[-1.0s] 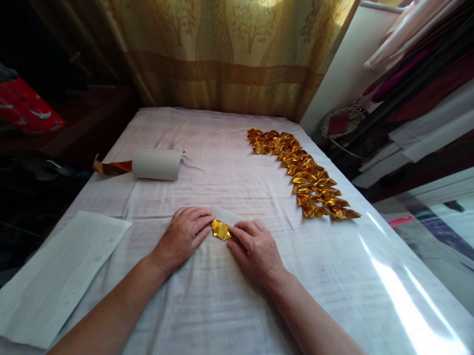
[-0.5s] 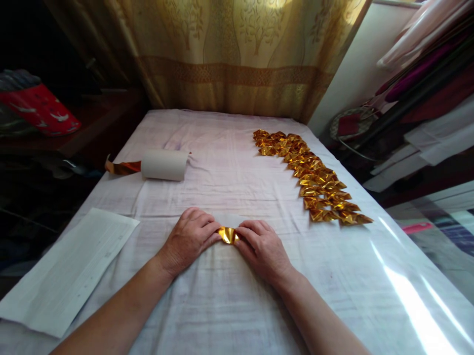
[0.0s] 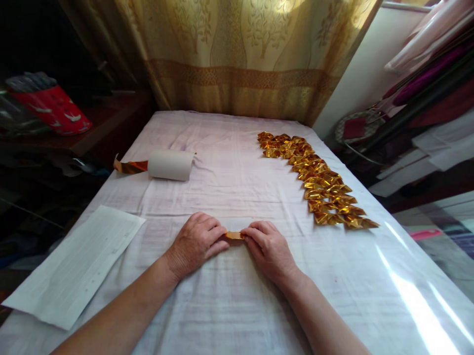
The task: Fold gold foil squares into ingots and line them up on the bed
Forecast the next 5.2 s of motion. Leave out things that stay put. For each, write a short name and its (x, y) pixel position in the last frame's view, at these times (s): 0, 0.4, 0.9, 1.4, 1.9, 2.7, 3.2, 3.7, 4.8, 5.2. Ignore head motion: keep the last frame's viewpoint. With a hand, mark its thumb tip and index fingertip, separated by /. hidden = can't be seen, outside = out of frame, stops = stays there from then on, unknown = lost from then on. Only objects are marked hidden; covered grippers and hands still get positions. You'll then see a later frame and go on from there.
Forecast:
gold foil ingot: (234, 236) (236, 234) (234, 229) (237, 229) (234, 228) (235, 232) (235, 232) (247, 239) (238, 236) (248, 237)
left hand: (227, 240)/(225, 236) (225, 236)/(225, 237) (223, 233)/(225, 228) (224, 233)/(229, 228) (226, 234)/(228, 228) (226, 233)/(231, 229) (218, 238)/(229, 232) (247, 255)/(247, 232) (232, 240)/(230, 234) (235, 239)/(244, 233)
right hand: (246, 235)/(240, 234) (249, 233)/(242, 235) (246, 225)/(248, 230) (250, 224)/(246, 228) (238, 225)/(238, 208) (244, 247)/(238, 225) (251, 250)/(246, 229) (249, 249)/(245, 228) (251, 249)/(246, 232) (256, 246)/(252, 245)

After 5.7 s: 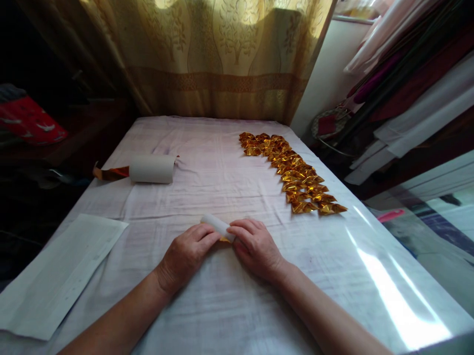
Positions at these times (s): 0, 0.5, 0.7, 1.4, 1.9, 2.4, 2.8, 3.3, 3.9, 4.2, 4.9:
gold foil ingot: (221, 229) (214, 227) (218, 229) (216, 227) (215, 228) (214, 229) (215, 230) (215, 229) (220, 228) (214, 225) (210, 221)
left hand: (213, 241)/(222, 237) (208, 240)/(216, 237) (209, 238)/(213, 239) (214, 243)/(214, 242) (217, 244)/(214, 242) (215, 243)/(213, 242) (215, 244)/(212, 244) (215, 244)/(212, 244) (205, 238)/(216, 234) (200, 231)/(207, 233) (211, 247)/(219, 231)
right hand: (237, 237)/(226, 232) (227, 241)/(223, 242) (223, 246)/(221, 248) (220, 238)/(220, 239) (219, 239)/(221, 239) (217, 239)/(220, 237) (222, 233)/(221, 236) (227, 228)/(221, 230) (242, 227)/(228, 218) (230, 226)/(224, 227) (224, 227)/(219, 225)

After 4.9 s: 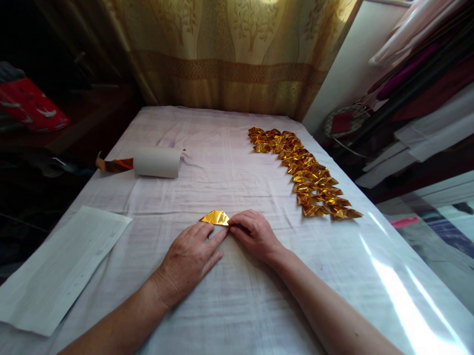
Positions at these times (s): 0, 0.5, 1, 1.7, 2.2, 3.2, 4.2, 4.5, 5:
left hand: (218, 248)/(226, 232) (217, 251)/(228, 234) (217, 252)/(226, 235) (215, 251)/(224, 240) (206, 242)/(213, 243) (205, 235)/(208, 233) (206, 229)/(209, 228) (206, 224)/(207, 223) (205, 218)/(203, 219)
right hand: (231, 227)/(226, 225) (229, 227)/(225, 224) (228, 228)/(225, 223) (226, 230)/(224, 224) (229, 229)/(225, 226) (221, 239)/(220, 229) (226, 229)/(220, 228) (228, 223)/(224, 221) (230, 219)/(229, 220)

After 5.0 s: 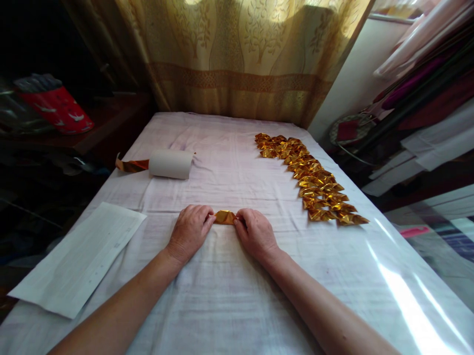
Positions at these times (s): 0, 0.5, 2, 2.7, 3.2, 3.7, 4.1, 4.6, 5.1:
left hand: (213, 217)/(212, 218) (213, 219)/(221, 215) (223, 233)/(230, 216) (221, 235)/(231, 223) (220, 233)/(227, 220) (218, 220)/(222, 215) (218, 214)/(219, 216) (219, 215)/(219, 217) (212, 214)/(214, 213)
right hand: (238, 219)/(237, 221) (239, 215)/(236, 217) (228, 232)/(231, 209) (232, 234)/(232, 212) (238, 233)/(237, 212) (236, 222)/(231, 216) (233, 216)/(233, 217) (234, 215)/(233, 219) (240, 213)/(236, 216)

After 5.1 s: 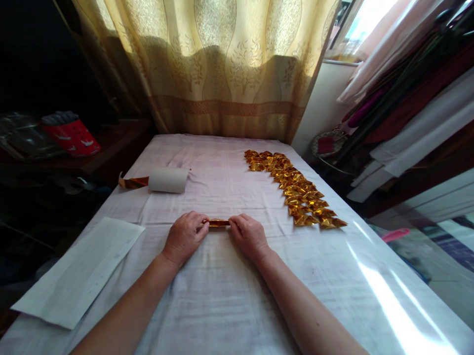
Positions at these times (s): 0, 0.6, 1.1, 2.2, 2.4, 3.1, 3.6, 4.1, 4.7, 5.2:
gold foil ingot: (218, 224) (218, 223) (218, 222) (216, 223) (219, 222) (244, 187) (259, 173) stops
left hand: (206, 224)/(208, 223) (206, 223)/(206, 225) (206, 221)/(206, 224) (207, 222)/(209, 223) (206, 221)/(207, 224) (204, 215)/(203, 224) (197, 211)/(199, 220) (196, 211)/(198, 220) (177, 183)/(161, 170) (179, 189)/(175, 178)
right hand: (232, 222)/(228, 225) (232, 222)/(226, 221) (231, 221)/(227, 221) (227, 223)/(222, 225) (229, 222)/(225, 224) (255, 186)/(255, 189) (270, 171)/(269, 174) (258, 178)/(256, 181) (241, 204)/(236, 202) (241, 205)/(236, 203)

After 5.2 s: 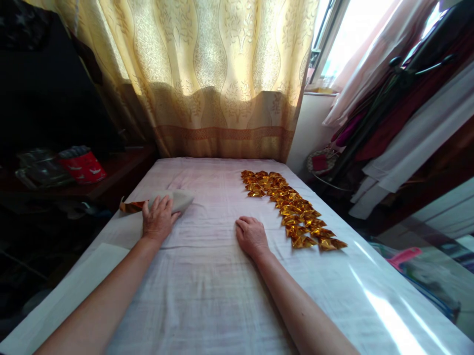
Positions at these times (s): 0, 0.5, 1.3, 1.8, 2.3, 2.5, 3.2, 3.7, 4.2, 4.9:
gold foil sheet with white backing: (174, 202) (218, 238) (220, 241) (218, 261) (217, 253) stops
left hand: (177, 212)/(175, 201) (212, 251)/(211, 231) (216, 263)/(215, 243) (210, 253)/(210, 257) (209, 245)/(208, 248) (209, 245)/(208, 247) (210, 246)/(212, 245) (209, 242)/(210, 240) stops
right hand: (238, 226)/(234, 224) (245, 237)/(240, 222) (228, 257)/(223, 247) (229, 254)/(229, 257) (227, 246)/(227, 239) (227, 247)/(226, 239) (230, 246)/(228, 245) (231, 242)/(230, 248) (231, 241)/(229, 248) (231, 238)/(231, 241)

